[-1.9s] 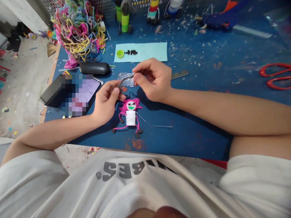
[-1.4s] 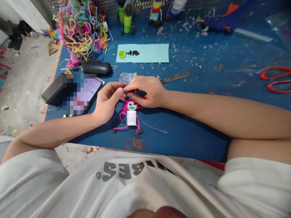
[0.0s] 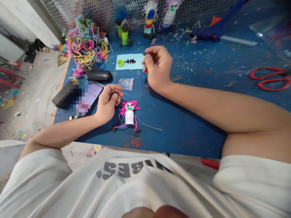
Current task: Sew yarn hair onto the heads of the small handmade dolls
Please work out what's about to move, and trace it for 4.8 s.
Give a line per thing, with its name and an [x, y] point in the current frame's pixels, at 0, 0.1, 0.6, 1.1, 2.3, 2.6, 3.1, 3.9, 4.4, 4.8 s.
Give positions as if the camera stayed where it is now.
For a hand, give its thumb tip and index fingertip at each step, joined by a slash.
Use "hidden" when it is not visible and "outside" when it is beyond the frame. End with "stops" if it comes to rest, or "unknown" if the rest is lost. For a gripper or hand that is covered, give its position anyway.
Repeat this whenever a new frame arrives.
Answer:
white doll with pink yarn hair: [130, 114] [130, 114] [130, 114] [130, 114] [133, 119] [131, 116] [126, 112] [124, 108] [124, 112] [122, 112]
lump of dark clay: [121, 86] [121, 85] [124, 79] [127, 85] stops
small piece of dark clay: [145, 54] [143, 55] [138, 57] [137, 61] [133, 110] [132, 109] [129, 107] [125, 102] [126, 106] [124, 108]
left hand: [121, 91]/[119, 91] [118, 88]/[118, 90] [120, 86]/[127, 70] [124, 82]/[120, 79] [135, 132]/[135, 107] [133, 129]/[134, 103] [133, 114]/[133, 104] [127, 100]/[131, 101] [130, 108]/[132, 103] [129, 107]/[130, 106]
right hand: [146, 57]/[141, 52] [146, 58]/[137, 53] [141, 56]/[133, 55] [140, 61]/[131, 63] [131, 113]/[132, 111] [133, 109]/[128, 109] [128, 116]/[127, 100] [134, 118]/[126, 105] [133, 123]/[125, 113] [131, 112]/[125, 113]

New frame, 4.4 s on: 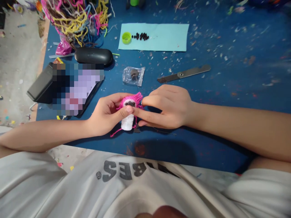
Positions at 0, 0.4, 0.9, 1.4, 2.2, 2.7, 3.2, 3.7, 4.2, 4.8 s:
white doll with pink yarn hair: [129, 114] [124, 115] [123, 116] [129, 112] [130, 114] [130, 114] [131, 114] [130, 109] [123, 110] [131, 110]
lump of dark clay: [134, 74] [134, 74] [134, 74] [134, 74] [134, 74] [134, 74] [134, 74] [134, 73] [144, 65] [138, 91]
small piece of dark clay: [130, 104] [128, 107] [127, 109] [132, 105] [134, 110] [135, 110] [136, 108] [132, 107] [125, 110] [132, 107]
left hand: [139, 112]/[137, 101] [136, 111]/[135, 104] [134, 116]/[131, 108] [139, 121]/[138, 98] [140, 123]/[142, 106] [141, 123]/[142, 108] [140, 124]/[143, 103] [138, 118]/[140, 98] [128, 103]/[134, 94] [150, 97]/[139, 98]
right hand: [137, 126]/[128, 114] [136, 113]/[128, 113] [136, 112]/[127, 115] [138, 109]/[130, 107] [144, 112]/[133, 109] [142, 112]/[130, 106] [145, 101]/[134, 94] [132, 80]/[129, 70] [148, 65]/[138, 61] [137, 96]/[133, 91]

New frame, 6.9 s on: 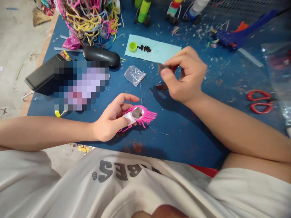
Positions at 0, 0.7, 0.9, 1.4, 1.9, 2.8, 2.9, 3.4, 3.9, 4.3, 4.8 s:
white doll with pink yarn hair: [135, 116] [141, 117] [138, 108] [136, 106] [135, 105] [135, 104] [135, 105] [136, 106] [135, 109] [137, 105] [136, 105]
lump of dark clay: [162, 68] [136, 73] stops
small piece of dark clay: [137, 113] [147, 114] [143, 105] [142, 101] [141, 100] [143, 101] [142, 102] [143, 106] [142, 109] [144, 104] [141, 106]
left hand: [137, 123]/[138, 103] [146, 131]/[142, 109] [144, 122]/[139, 99] [143, 116]/[134, 94] [142, 115]/[133, 94] [144, 113]/[134, 100] [143, 114]/[134, 102] [140, 117]/[139, 106] [138, 118]/[143, 109] [143, 114]/[141, 103] [141, 113]/[140, 103]
right hand: [158, 75]/[156, 74] [157, 89]/[145, 87] [152, 100]/[143, 95] [147, 102]/[149, 96] [149, 98]/[152, 84] [146, 103]/[137, 94] [144, 102]/[135, 96] [143, 104]/[139, 102] [139, 110]/[143, 107] [145, 101]/[143, 102] [137, 102]/[145, 101]

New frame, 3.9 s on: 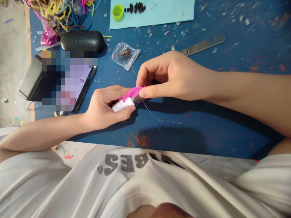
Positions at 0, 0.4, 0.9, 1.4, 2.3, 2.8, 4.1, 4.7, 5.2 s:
white doll with pink yarn hair: [129, 100] [129, 96] [129, 96] [125, 89] [125, 93] [127, 95] [128, 103] [128, 104] [126, 108]
small piece of dark clay: [138, 98] [138, 93] [136, 95] [133, 83] [135, 89] [136, 90] [139, 105] [137, 97] hidden
left hand: [135, 110]/[139, 99] [138, 106]/[136, 91] [137, 104]/[136, 91] [134, 95]/[127, 88] [137, 103]/[127, 89] [135, 102]/[127, 89] [140, 120]/[130, 105] [127, 99]/[130, 108] [116, 97]/[126, 115]
right hand: [133, 101]/[139, 95] [133, 90]/[136, 90] [128, 92]/[138, 88] [144, 94]/[123, 75] [133, 95]/[124, 81] [134, 91]/[128, 90] [132, 112]/[126, 104] [139, 115]/[126, 106] [134, 115]/[128, 109]

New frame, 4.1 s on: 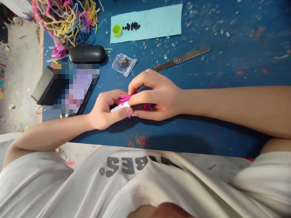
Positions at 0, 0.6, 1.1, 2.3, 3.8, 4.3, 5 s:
white doll with pink yarn hair: [127, 105] [127, 106] [126, 110] [130, 97] [101, 88] [126, 98] [128, 98]
small piece of dark clay: [138, 107] [136, 100] hidden [136, 91] [96, 79] [128, 93] [131, 89]
left hand: [138, 119]/[130, 107] [126, 100]/[130, 110] [116, 99]/[126, 117] [132, 109]/[130, 97] [101, 97]/[99, 84] [134, 114]/[126, 87] [135, 107]/[129, 97]
right hand: [132, 113]/[126, 106] [138, 116]/[126, 107] [133, 117]/[128, 111] [134, 105]/[120, 86] [138, 75]/[139, 80] [139, 117]/[120, 90] [133, 99]/[121, 80]

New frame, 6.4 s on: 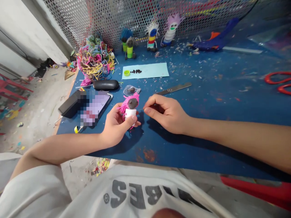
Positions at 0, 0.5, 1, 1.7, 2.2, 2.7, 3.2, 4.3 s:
small piece of dark clay: [133, 104] [136, 105] [138, 107] [137, 106] [139, 107] [137, 106] [136, 104] [141, 106]
left hand: [140, 115]/[129, 110] [143, 119]/[131, 112] [145, 119]/[132, 113] [144, 117]/[132, 112] [147, 123]/[134, 112] [145, 117]/[134, 111] [144, 117]/[133, 110] [147, 120]/[137, 115]
right hand: [140, 111]/[146, 113] [140, 112]/[144, 117] [140, 113]/[143, 117] [139, 112]/[141, 118] [135, 111]/[141, 117] [137, 109]/[141, 117] [138, 111]/[143, 118] [139, 110]/[135, 104]

